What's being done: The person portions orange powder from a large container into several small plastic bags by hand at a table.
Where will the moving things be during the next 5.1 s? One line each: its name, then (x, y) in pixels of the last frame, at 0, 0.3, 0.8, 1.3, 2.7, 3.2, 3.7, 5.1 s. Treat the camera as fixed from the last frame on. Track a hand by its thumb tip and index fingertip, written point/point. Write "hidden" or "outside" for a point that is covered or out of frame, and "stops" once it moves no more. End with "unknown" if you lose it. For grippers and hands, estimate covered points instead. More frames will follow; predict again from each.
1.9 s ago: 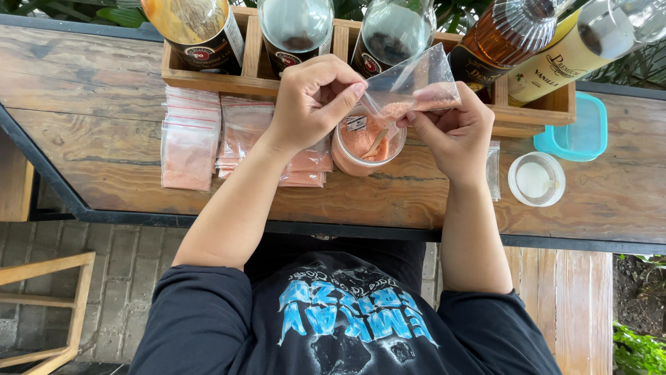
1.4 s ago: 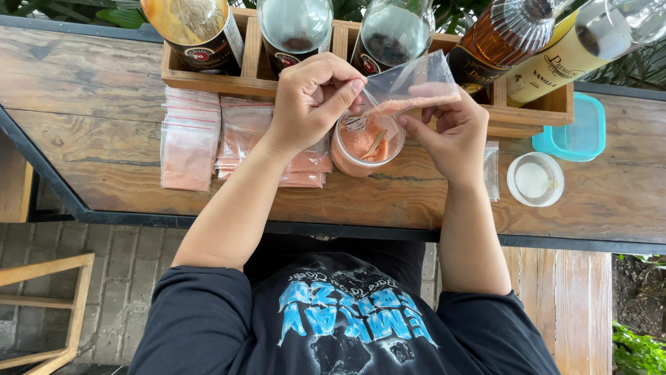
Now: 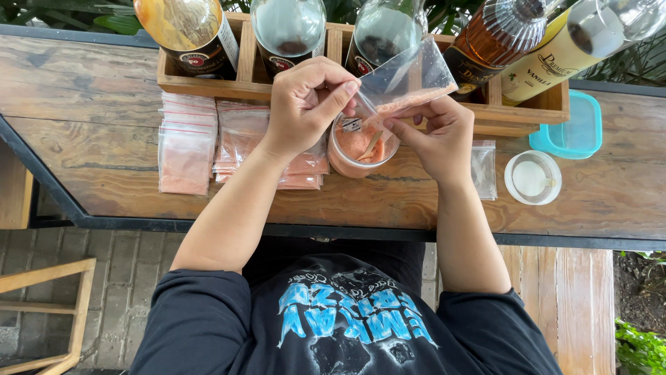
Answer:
small clear zip bag: (406, 82) (410, 83) (408, 79) (408, 82) (404, 86) (405, 86) (405, 85) (407, 96)
left hand: (353, 86)/(356, 93) (356, 87)/(360, 96) (353, 82)/(359, 91) (354, 83)/(357, 97) (352, 82)/(355, 93) (351, 83)/(354, 93) (351, 88)/(354, 96) (359, 99)/(356, 108)
right hand: (386, 120)/(398, 113) (384, 122)/(395, 111) (385, 120)/(396, 105) (386, 116)/(397, 110) (450, 87)/(447, 97) (404, 112)/(430, 91) (389, 117)/(398, 122) (379, 124)/(385, 121)

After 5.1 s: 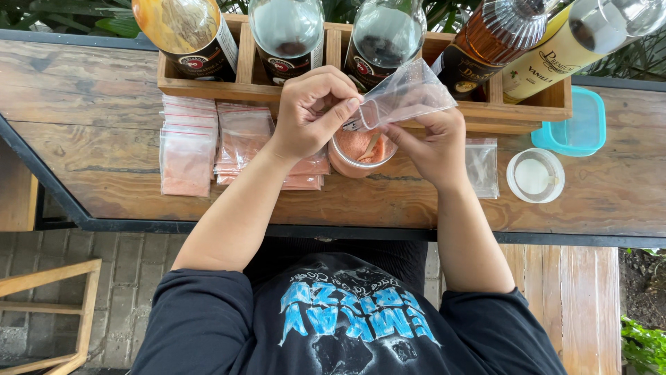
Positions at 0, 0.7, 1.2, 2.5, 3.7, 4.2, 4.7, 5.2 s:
small clear zip bag: (406, 95) (406, 93) (401, 100) (406, 89) (405, 83) (392, 116) (381, 84) (379, 91)
left hand: (358, 99)/(355, 108) (355, 96)/(352, 105) (357, 101)/(354, 110) (359, 97)/(358, 106) (351, 90)/(352, 100) (355, 111)/(357, 116) (349, 89)/(335, 53) (347, 87)/(342, 97)
right hand: (378, 124)/(384, 120) (400, 109)/(405, 116) (407, 103)/(404, 115) (379, 124)/(392, 126) (390, 121)/(395, 107) (381, 117)/(393, 89) (398, 83)/(408, 77) (397, 85)/(400, 91)

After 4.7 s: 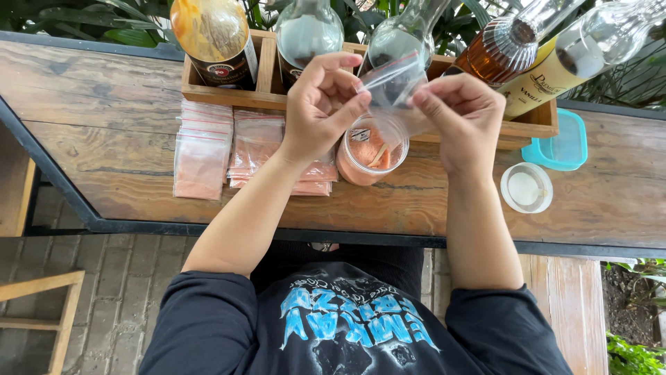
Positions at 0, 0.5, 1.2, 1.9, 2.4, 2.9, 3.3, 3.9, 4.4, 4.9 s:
small clear zip bag: (399, 94) (394, 101) (541, 123) (477, 171) (465, 174) (468, 174) (475, 171) stops
left hand: (369, 98)/(359, 65) (366, 96)/(361, 105) (552, 104)/(539, 115) (476, 167)/(465, 173) (464, 170)/(450, 176) (466, 168)/(472, 155) (476, 166)/(482, 150) (489, 185)/(490, 176) (323, 169)/(327, 150) (317, 166)/(319, 164)
right hand: (412, 95)/(422, 90) (410, 97)/(412, 102) (581, 107)/(574, 128) (502, 163)/(513, 177) (488, 165)/(504, 178) (502, 160)/(492, 158) (512, 157)/(504, 153) (513, 157)/(516, 152) (436, 157)/(436, 157) (433, 153)/(433, 172)

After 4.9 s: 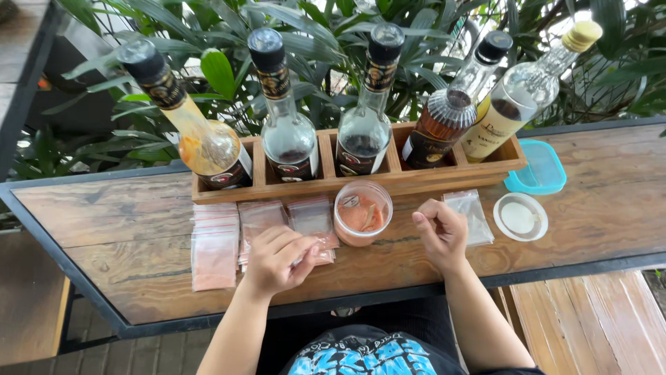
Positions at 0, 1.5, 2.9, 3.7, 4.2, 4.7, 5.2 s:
small clear zip bag: (214, 259) (214, 259) (190, 259) (358, 101) (369, 101) (357, 150) (355, 167)
left hand: (315, 246)/(317, 243) (213, 272)/(215, 261) (165, 285)/(155, 299) (347, 165)/(328, 134) (347, 149)/(351, 127) (341, 143)/(344, 136) (350, 161)/(345, 163)
right hand: (415, 211)/(421, 228) (296, 281)/(315, 282) (190, 271)/(187, 215) (352, 158)/(370, 138) (383, 135)/(381, 125) (370, 155)/(380, 123) (369, 167)/(395, 180)

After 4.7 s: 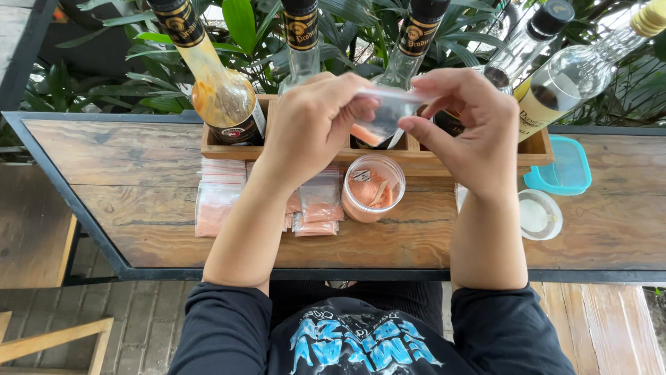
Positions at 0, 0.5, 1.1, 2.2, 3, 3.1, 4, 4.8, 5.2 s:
small clear zip bag: (385, 115) (381, 133) (383, 117) (391, 138) (393, 138) (395, 138) (386, 141) (384, 131) (393, 126)
left hand: (374, 100)/(376, 94) (377, 124)/(372, 125) (403, 113)/(370, 116) (379, 128)/(373, 139) (381, 128)/(366, 138) (381, 129)/(366, 139) (367, 143)/(353, 148) (374, 142)/(359, 152) (423, 159)/(406, 69)
right hand: (401, 119)/(418, 84) (399, 132)/(425, 150) (383, 116)/(425, 140) (393, 129)/(406, 148) (395, 128)/(407, 145) (395, 128)/(408, 146) (406, 126)/(422, 145) (403, 129)/(379, 127) (397, 119)/(393, 117)

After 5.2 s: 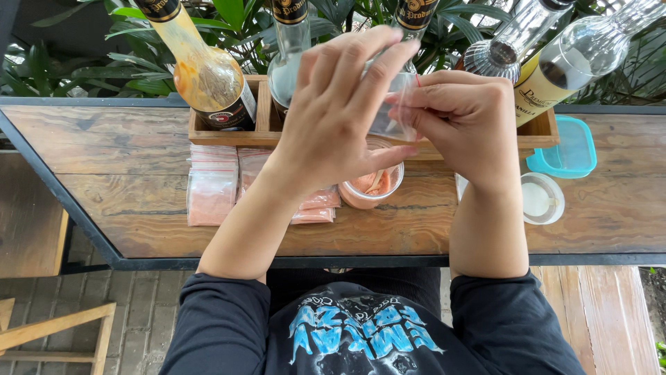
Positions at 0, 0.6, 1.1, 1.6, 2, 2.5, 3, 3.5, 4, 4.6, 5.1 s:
small clear zip bag: (393, 109) (386, 109) (376, 122) (380, 116) (350, 114) (371, 99) (420, 108) (399, 137) stops
left hand: (426, 146)/(409, 45) (415, 132)/(415, 81) (398, 118)/(411, 111) (392, 112)/(404, 111) (326, 113)/(379, 89) (346, 124)/(406, 55) (388, 105)/(388, 110) (368, 135)/(368, 135) (367, 131)/(367, 131) (365, 141)/(363, 141) (368, 143)/(374, 137)
right hand: (398, 101)/(394, 100) (405, 124)/(395, 109) (399, 125)/(399, 124) (404, 130)/(403, 116) (379, 142)/(371, 104) (384, 128)/(375, 118) (436, 112)/(443, 110) (421, 136)/(424, 133) (416, 145)/(419, 124) (422, 143)/(434, 130) (421, 142)/(434, 125)

